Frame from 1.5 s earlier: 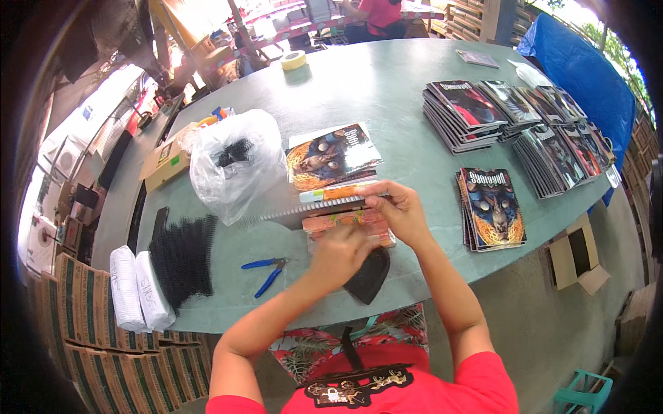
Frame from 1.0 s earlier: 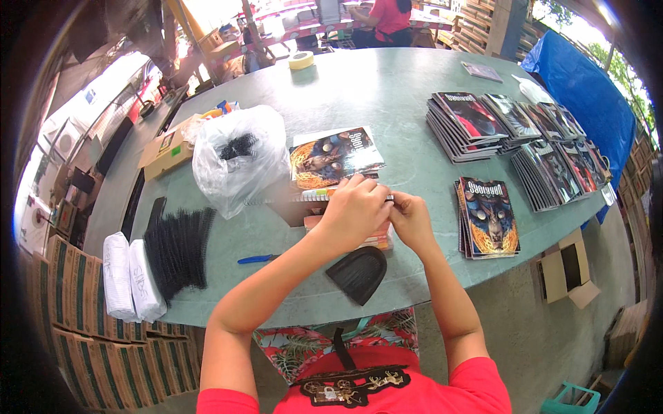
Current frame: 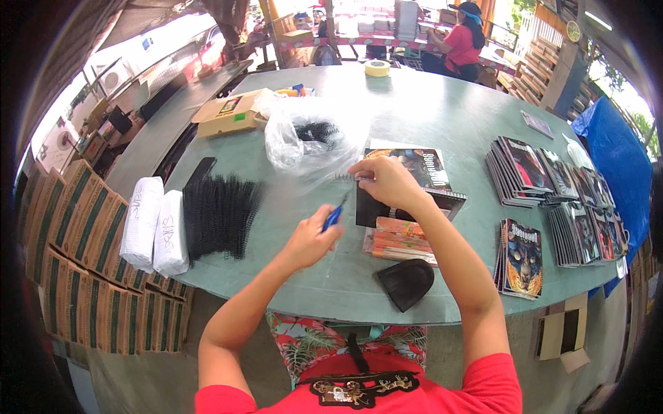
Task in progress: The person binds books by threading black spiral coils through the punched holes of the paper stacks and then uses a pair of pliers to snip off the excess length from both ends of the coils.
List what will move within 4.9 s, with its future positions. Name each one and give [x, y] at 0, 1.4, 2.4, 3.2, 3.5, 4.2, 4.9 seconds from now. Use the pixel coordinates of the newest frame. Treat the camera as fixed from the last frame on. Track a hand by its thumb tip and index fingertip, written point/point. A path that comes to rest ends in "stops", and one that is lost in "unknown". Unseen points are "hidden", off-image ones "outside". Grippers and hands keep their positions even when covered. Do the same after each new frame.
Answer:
blue-handled pliers: [333, 217] [319, 230] [334, 252] [316, 251] stops
notebook with bearded warrior cover: [399, 208] [521, 253] stops
bundle of punched unbound notebooks: [412, 166] [412, 166] [412, 166] [400, 167] [402, 170] [288, 242] [292, 291]
left hand: [334, 233]/[337, 220] [326, 225]/[331, 217] [323, 264]/[319, 239] [353, 201]/[356, 183] [355, 208]/[362, 186] [268, 256]/[258, 232] [272, 301]/[255, 276]
right hand: [361, 186]/[351, 171] [344, 157]/[346, 129] [489, 217]/[491, 213] [434, 159]/[448, 154] [436, 177]/[436, 178] [395, 242]/[409, 188] [319, 297]/[325, 268]

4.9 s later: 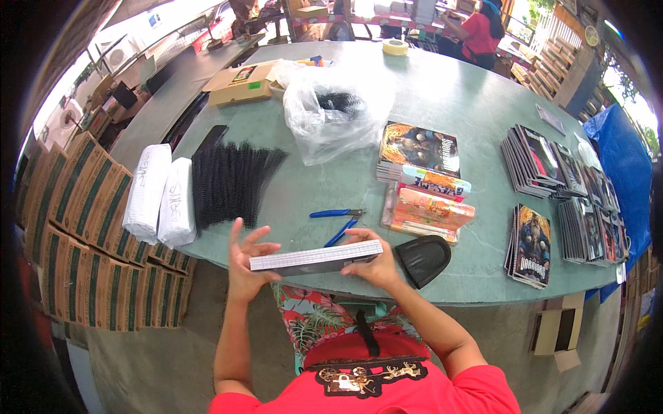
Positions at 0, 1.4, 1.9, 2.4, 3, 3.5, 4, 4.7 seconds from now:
black rounded rubber pad: [423, 260] [423, 260] [423, 260] [423, 260] [423, 260] [423, 268] [393, 210] [403, 222]
notebook with wolf warrior cover: hidden hidden [465, 190] [469, 196] [458, 188] [456, 187] [415, 189] [431, 188]
bundle of punched unbound notebooks: [316, 258] [469, 184] [458, 168] [453, 166] stops
black spiral coil: hidden hidden [256, 140] [374, 179] [357, 171] [340, 183] [372, 176] [409, 174]
left hand: [288, 270]/[273, 243] [249, 193]/[241, 196] [282, 124]/[275, 106] [380, 182]/[376, 174] [365, 176]/[361, 159] [408, 250]/[411, 231] [373, 200]/[382, 187] [397, 191]/[404, 178]
right hand: [337, 269]/[344, 239] [403, 182]/[402, 153] [398, 176]/[400, 165] [395, 182]/[393, 173] [385, 173]/[391, 167] [378, 178]/[384, 169] [419, 180]/[421, 181] [455, 193]/[455, 186]

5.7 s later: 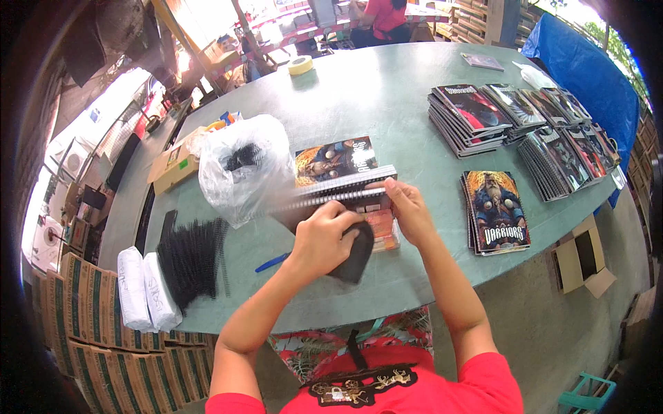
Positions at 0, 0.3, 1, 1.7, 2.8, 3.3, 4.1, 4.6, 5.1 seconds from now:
blue-handled pliers: [272, 263] [272, 263] [272, 263] [272, 263] [271, 244] [267, 253] [274, 277] [262, 286] [262, 286]
black rounded rubber pad: [353, 252] [350, 195] [365, 277] stops
notebook with wolf warrior cover: [357, 204] [380, 197] [295, 226] [305, 223] [325, 216] [332, 215] [326, 233] [297, 233] [501, 204]
black spiral coil: [331, 199] [257, 219] [294, 217] [318, 207] [340, 196] [348, 200] [330, 240] [307, 225] [476, 204]
left hand: [343, 223]/[344, 211] [350, 203]/[352, 186] [364, 228]/[363, 207] [392, 213]/[390, 202] [277, 247]/[286, 235] [274, 241]/[290, 244] [275, 283]/[264, 266] [231, 266]/[224, 257] [214, 265]/[213, 262]
right hand: [386, 181]/[365, 194] [388, 182]/[366, 194] [373, 206]/[369, 193] [394, 207]/[390, 201] [288, 214]/[271, 204] [286, 214]/[285, 205] [339, 248]/[325, 223] [337, 222]/[320, 208] [524, 205]/[525, 194]

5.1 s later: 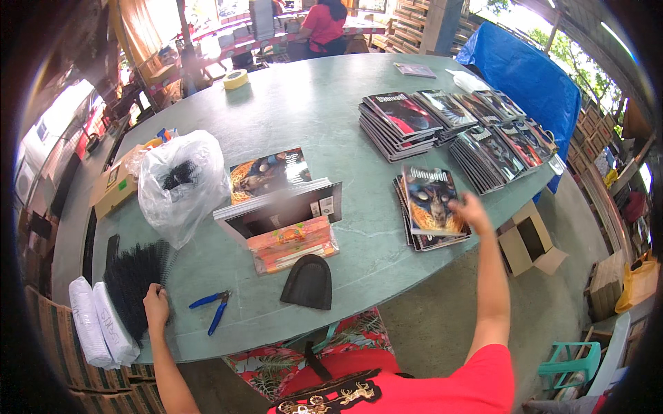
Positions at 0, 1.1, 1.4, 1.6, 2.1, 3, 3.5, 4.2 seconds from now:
black rounded rubber pad: [308, 283] [308, 283] [308, 283] [308, 283] [308, 283] [308, 283] [313, 288] [215, 247]
notebook with bearded warrior cover: hidden hidden [311, 212] [306, 215] [304, 207] [295, 206] [288, 210] [245, 230]
bundle of punched unbound notebooks: [282, 211] [270, 213] [283, 205] [283, 197] stops
black spiral coil: hidden [232, 272] [208, 253] [196, 243] [219, 240] [207, 236] [191, 245] [232, 228]
left hand: [157, 292]/[156, 289] [220, 220]/[220, 216] [204, 230]/[205, 225] [202, 246]/[201, 240] [217, 233]/[227, 242] [207, 238]/[204, 231] [300, 277]/[289, 258] [206, 250]/[200, 234]
right hand: [456, 200]/[456, 190] [313, 179]/[310, 169] [249, 243]/[236, 224] [257, 254]/[241, 247] [235, 231]/[232, 221] [224, 231]/[230, 221] [222, 234]/[218, 220] [253, 225]/[254, 222]

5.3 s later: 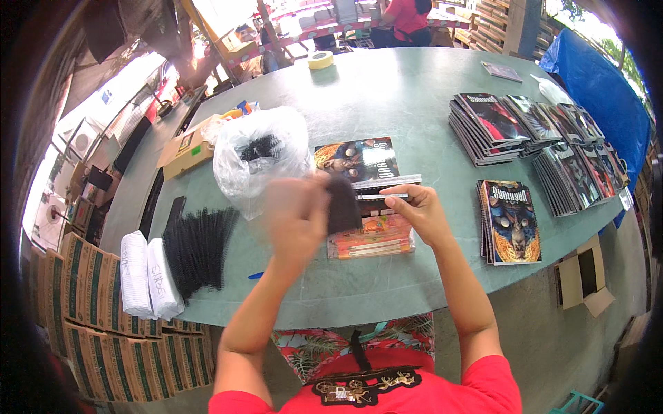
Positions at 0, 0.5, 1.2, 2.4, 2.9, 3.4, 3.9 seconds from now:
blue-handled pliers: [256, 275] [256, 275] [256, 275] [272, 286] [261, 240] [257, 227] [256, 229]
black rounded rubber pad: [341, 204] [374, 218] [376, 280] stops
notebook with bearded warrior cover: [373, 204] [394, 202] [377, 213] [310, 225] [373, 204] stops
black spiral coil: [363, 197] [314, 200] [323, 215] [313, 217] [361, 196] [361, 194] [366, 196]
left hand: [336, 213]/[339, 196] [352, 197]/[358, 179] [381, 213]/[376, 196] [273, 292]/[274, 274] [287, 240]/[293, 233] [283, 228]/[281, 230] [284, 232]/[283, 238]
right hand: [385, 200]/[381, 195] [401, 187]/[380, 199] [390, 213]/[386, 203] [330, 229]/[322, 211] [300, 208]/[280, 204] [299, 207]/[280, 203] [299, 206]/[299, 197]

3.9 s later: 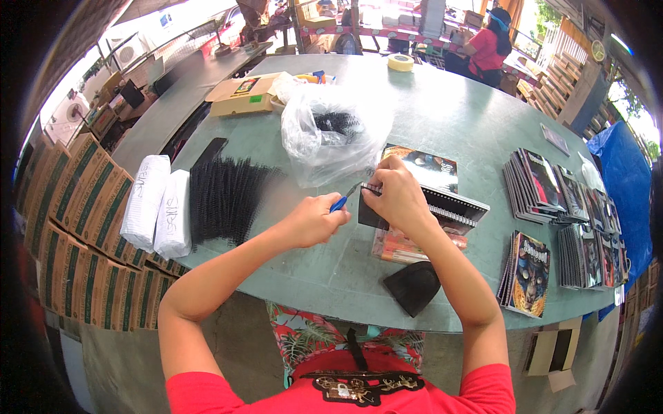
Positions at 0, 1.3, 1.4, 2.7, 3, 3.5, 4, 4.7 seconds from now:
blue-handled pliers: [340, 203] [310, 255] stops
notebook with bearded warrior cover: [440, 217] [393, 212] [397, 222] [530, 274] stops
bundle of punched unbound notebooks: [445, 203] [445, 203] [445, 203] [446, 213] [438, 218] [460, 221] [452, 219] [447, 216]
black spiral coil: [435, 209] [404, 203] [402, 218] hidden hidden hidden hidden hidden
black spiral coil: hidden hidden hidden [271, 143] [309, 184] [372, 204] [376, 201] [360, 193]
left hand: [346, 215]/[339, 220] [313, 263]/[309, 243] [312, 258]/[307, 240] [216, 167]/[209, 154] [346, 218]/[344, 186] [380, 206]/[375, 201] [375, 203]/[373, 198] [356, 198]/[347, 190]
right hand: [369, 194]/[370, 186] [405, 237]/[419, 199] [406, 243]/[416, 209] [382, 194]/[392, 177] [386, 208]/[405, 193] [390, 203]/[394, 195] [378, 203]/[389, 198] [379, 197]/[384, 185]

